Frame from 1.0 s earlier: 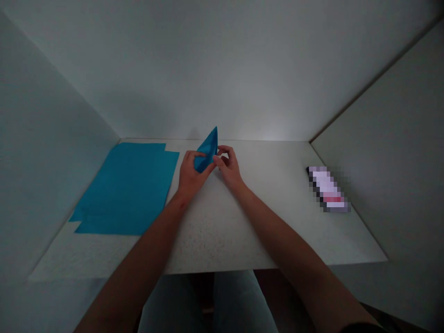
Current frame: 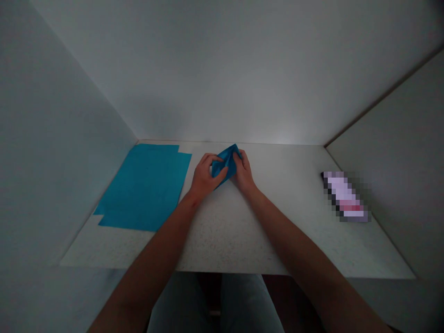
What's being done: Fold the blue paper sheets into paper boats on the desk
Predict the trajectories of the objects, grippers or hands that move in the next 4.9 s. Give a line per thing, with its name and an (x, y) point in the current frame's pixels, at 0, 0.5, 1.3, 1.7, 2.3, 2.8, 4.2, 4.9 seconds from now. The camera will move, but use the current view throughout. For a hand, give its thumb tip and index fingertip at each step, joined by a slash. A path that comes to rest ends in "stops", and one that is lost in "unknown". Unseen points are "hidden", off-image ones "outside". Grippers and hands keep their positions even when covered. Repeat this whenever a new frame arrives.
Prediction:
folded blue paper sheet (paper boat): (226, 162) (221, 172) (222, 172) (223, 167) (221, 162) (224, 163) (215, 168) (206, 158)
left hand: (226, 167)/(222, 162) (217, 159)/(222, 149) (217, 157)/(219, 153) (212, 157)/(214, 157) (209, 154)/(209, 154) (219, 161)/(212, 147) (210, 153)/(207, 156) (162, 146)/(165, 151)
right hand: (233, 152)/(231, 154) (222, 162)/(231, 155) (229, 157)/(230, 164) (238, 152)/(240, 160) (226, 157)/(228, 158) (232, 153)/(234, 153) (222, 161)/(223, 162) (235, 151)/(232, 152)

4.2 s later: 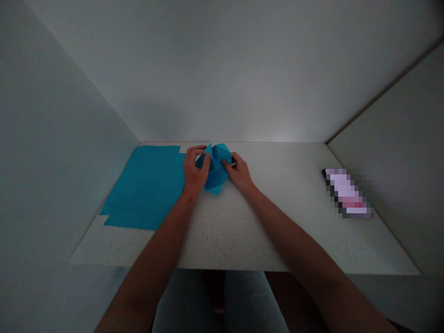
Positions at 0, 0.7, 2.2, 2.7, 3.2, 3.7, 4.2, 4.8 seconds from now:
folded blue paper sheet (paper boat): (216, 167) (206, 157) (181, 176) (214, 207) (237, 230) (241, 227) (244, 232) (244, 230)
left hand: (209, 152)/(207, 155) (163, 147)/(166, 151) (145, 193)/(144, 203) (203, 236)/(181, 228) (229, 246)/(227, 218) (229, 242)/(228, 215) (229, 287)/(230, 225) (211, 260)/(227, 229)
right hand: (222, 160)/(224, 161) (235, 150)/(232, 151) (222, 169)/(216, 163) (237, 182)/(233, 172) (234, 216)/(228, 199) (220, 191)/(216, 172) (273, 294)/(259, 233) (275, 259)/(259, 232)

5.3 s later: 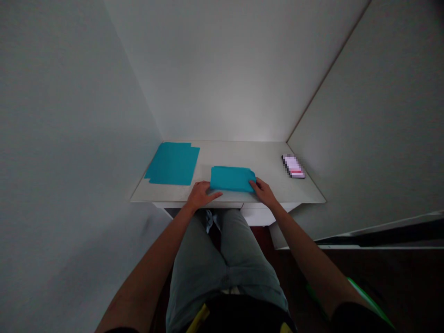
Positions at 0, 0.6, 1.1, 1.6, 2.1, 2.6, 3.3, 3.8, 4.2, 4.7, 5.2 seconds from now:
folded blue paper sheet (paper boat): (232, 179) (229, 182) (234, 186) (231, 182) (232, 182) (233, 187) (234, 186) (234, 190) stops
left hand: (221, 193)/(213, 192) (216, 187)/(216, 178) (216, 186)/(221, 177) (224, 193)/(223, 181) (227, 201)/(224, 185) (223, 198)/(225, 191) (233, 193)/(229, 180) (225, 198)/(221, 187) (224, 181)/(219, 180) (226, 195)/(231, 187) (232, 193)/(237, 183)
right hand: (250, 181)/(250, 187) (230, 196)/(228, 184) (241, 212)/(242, 187) (240, 195)/(239, 190) (239, 186)/(234, 182) (239, 195)/(236, 184) (236, 197)/(237, 184) (240, 198)/(244, 186) (253, 184)/(255, 183) (244, 195)/(240, 187) (243, 198)/(239, 193)

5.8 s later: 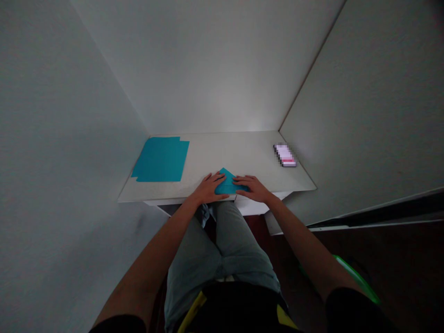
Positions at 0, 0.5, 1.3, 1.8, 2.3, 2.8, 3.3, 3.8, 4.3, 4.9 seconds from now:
folded blue paper sheet (paper boat): (228, 183) (228, 183) (228, 180) (228, 180) (227, 184) (223, 189) (228, 175) (229, 190) stops
left hand: (227, 196)/(227, 177) (226, 197)/(228, 180) (225, 188)/(226, 179) (223, 188)/(226, 179) (222, 182)/(224, 175) (210, 198)/(216, 189) (213, 173)/(209, 171) (213, 197)/(216, 184) (214, 193)/(215, 187) (214, 192)/(211, 182)
right hand: (236, 192)/(231, 184) (236, 193)/(232, 185) (240, 185)/(239, 185) (241, 177)/(242, 182) (242, 184)/(237, 180) (238, 196)/(230, 188) (241, 170)/(243, 166) (245, 194)/(238, 184) (245, 190)/(240, 188) (244, 188)/(242, 176)

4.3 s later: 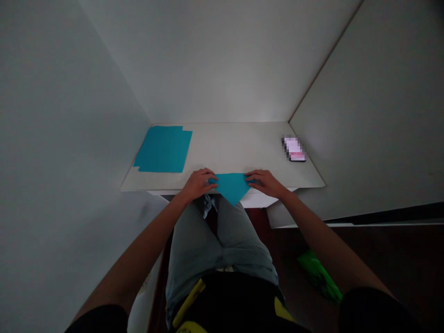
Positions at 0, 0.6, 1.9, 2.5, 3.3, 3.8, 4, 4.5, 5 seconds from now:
folded blue paper sheet (paper boat): (232, 186) (233, 184) (232, 191) (231, 162) (230, 164) (232, 168) (228, 170) (230, 176) (230, 179)
left hand: (216, 185)/(217, 179) (216, 185)/(213, 174) (212, 189)/(213, 187) (218, 170)/(214, 169) (217, 170)/(212, 172) (220, 172)/(217, 173) (223, 177)/(217, 176) (222, 177)/(222, 176) (221, 176)/(227, 172)
right hand: (248, 184)/(244, 181) (247, 181)/(246, 169) (250, 188)/(247, 185) (249, 165)/(246, 162) (244, 168)/(244, 164) (242, 168)/(242, 161) (236, 173)/(231, 165) (240, 177)/(239, 177) (236, 181)/(232, 173)

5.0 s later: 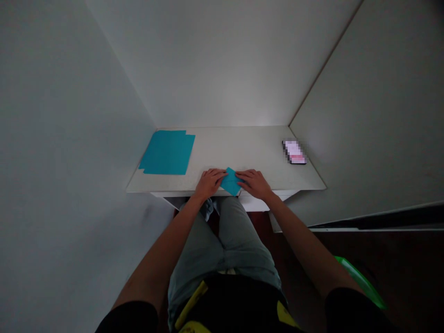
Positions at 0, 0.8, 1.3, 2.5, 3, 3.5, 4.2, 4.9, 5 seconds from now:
folded blue paper sheet (paper boat): (232, 181) (234, 174) (236, 175) (232, 172) (230, 171) (230, 173) (231, 167) stops
left hand: (223, 179)/(229, 174) (222, 175)/(226, 174) (232, 176)/(230, 173) (235, 183)/(231, 166) (228, 176)/(228, 165) (229, 175)/(226, 170) (224, 166)/(222, 172) (226, 170)/(221, 169) (224, 166)/(221, 173)
right hand: (238, 183)/(234, 176) (244, 169)/(242, 168) (242, 169)/(238, 164) (228, 177)/(229, 172) (234, 173)/(231, 164) (235, 174)/(235, 167) (241, 165)/(241, 169) (239, 170)/(245, 168) (242, 166)/(248, 169)

